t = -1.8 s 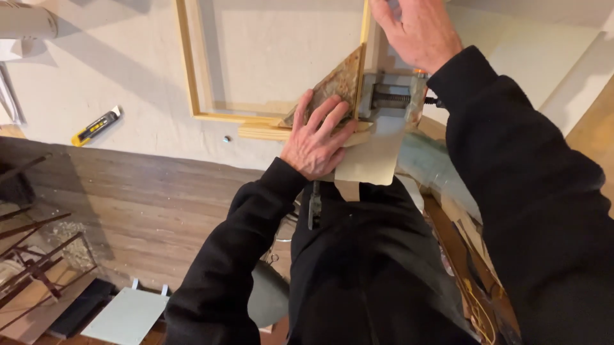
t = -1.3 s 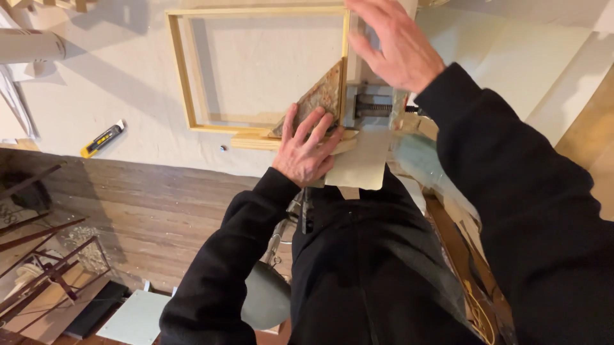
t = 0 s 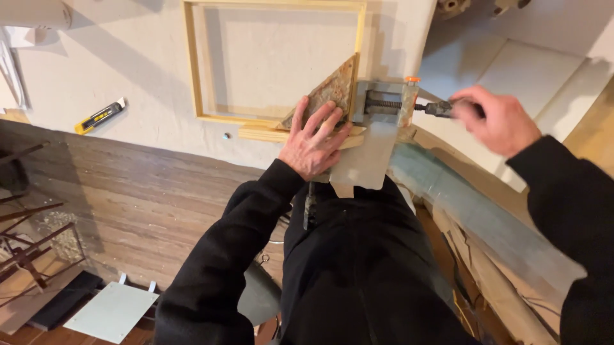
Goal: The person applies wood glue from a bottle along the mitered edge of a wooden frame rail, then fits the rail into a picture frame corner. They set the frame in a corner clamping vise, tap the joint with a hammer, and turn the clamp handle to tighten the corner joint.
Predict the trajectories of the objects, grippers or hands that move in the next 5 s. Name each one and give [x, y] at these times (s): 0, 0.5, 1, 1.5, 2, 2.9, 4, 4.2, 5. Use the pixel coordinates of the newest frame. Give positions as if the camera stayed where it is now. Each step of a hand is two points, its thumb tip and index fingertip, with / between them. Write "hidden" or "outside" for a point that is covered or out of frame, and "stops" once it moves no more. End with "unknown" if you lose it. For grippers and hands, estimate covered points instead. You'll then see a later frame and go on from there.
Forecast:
black clamp screw handle: [455, 109] [450, 115] [450, 108] [439, 112] [437, 113] [418, 111] hidden hidden hidden
black clamp screw handle: [309, 212] [309, 212] [309, 212] [309, 212] [309, 212] [313, 210] hidden hidden [296, 230]
mitered wooden strip: [299, 137] [299, 137] [299, 137] [299, 137] [299, 137] [299, 137] [284, 156] [277, 156] [271, 155]
light wooden picture frame: [274, 62] [274, 62] [274, 62] [274, 62] [274, 62] [274, 62] [255, 85] stops
left hand: [337, 153]/[349, 125] [335, 153]/[347, 127] [334, 151]/[344, 128] [334, 153]/[344, 128] [333, 150]/[343, 128] [330, 148]/[340, 124] [239, 145]/[252, 138] [239, 147]/[253, 140] [236, 148]/[247, 141]
right hand: [459, 108]/[459, 107] [460, 113]/[458, 109] [466, 100]/[457, 111] [435, 117]/[440, 110] [427, 121]/[441, 122] [302, 206]/[306, 211] [282, 182]/[334, 163] [282, 183]/[323, 164] [289, 231]/[295, 223]

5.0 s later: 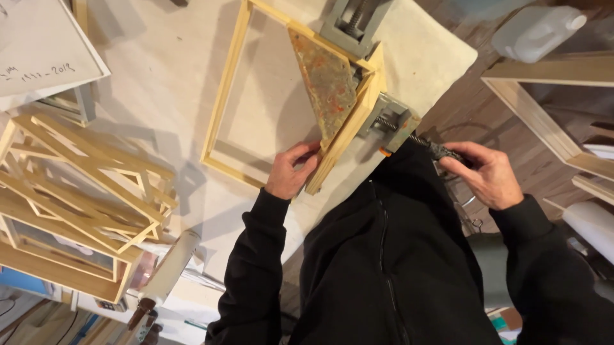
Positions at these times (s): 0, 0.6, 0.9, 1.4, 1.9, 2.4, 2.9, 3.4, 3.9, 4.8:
light wooden picture frame: [280, 107] [280, 110] [277, 112] [279, 109] [278, 110] [295, 114] [292, 117] [290, 123] stops
left hand: [317, 160]/[319, 145] [314, 161]/[317, 148] [313, 163]/[316, 150] [311, 161]/[313, 149] [310, 161]/[311, 148] [359, 130]/[374, 100] [357, 133]/[367, 101] [355, 133]/[364, 100] [356, 132]/[361, 101] [355, 137]/[370, 104]
right hand: [445, 164]/[443, 150] [361, 138]/[376, 99] [364, 128]/[381, 99] [374, 97]/[390, 72] [373, 87]/[382, 79] [377, 88]/[384, 80] [376, 92]/[380, 86] [391, 110]/[384, 96] [388, 110]/[385, 98] [401, 108]/[413, 103]

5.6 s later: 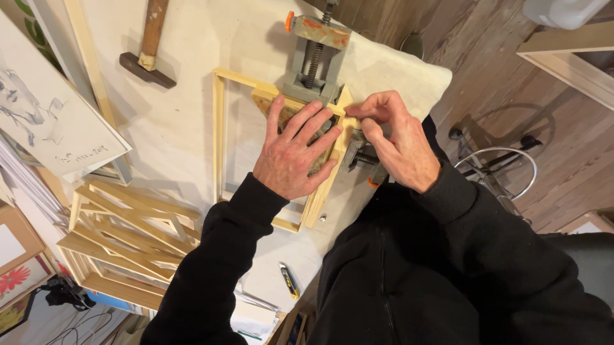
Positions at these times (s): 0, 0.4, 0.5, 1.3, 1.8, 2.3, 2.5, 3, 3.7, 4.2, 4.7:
mitered wooden strip: [333, 161] [333, 161] [333, 161] [331, 169] [331, 169] [332, 171] [326, 172] stops
right hand: [367, 120]/[367, 109] [370, 138]/[372, 116] [375, 142]/[382, 123] [322, 199]/[325, 187] [323, 197]/[324, 183] [322, 196]/[323, 182] [332, 209]/[336, 194] [477, 180]/[479, 187] [431, 189]/[429, 168] [431, 187]/[428, 174] [431, 170]/[415, 189]

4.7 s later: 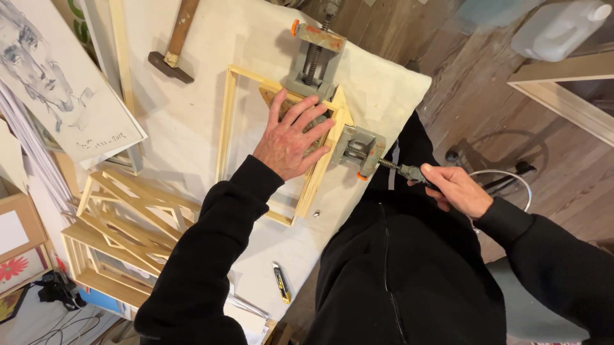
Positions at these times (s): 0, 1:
left hand: [327, 149]/[330, 121] [338, 119]/[335, 90]

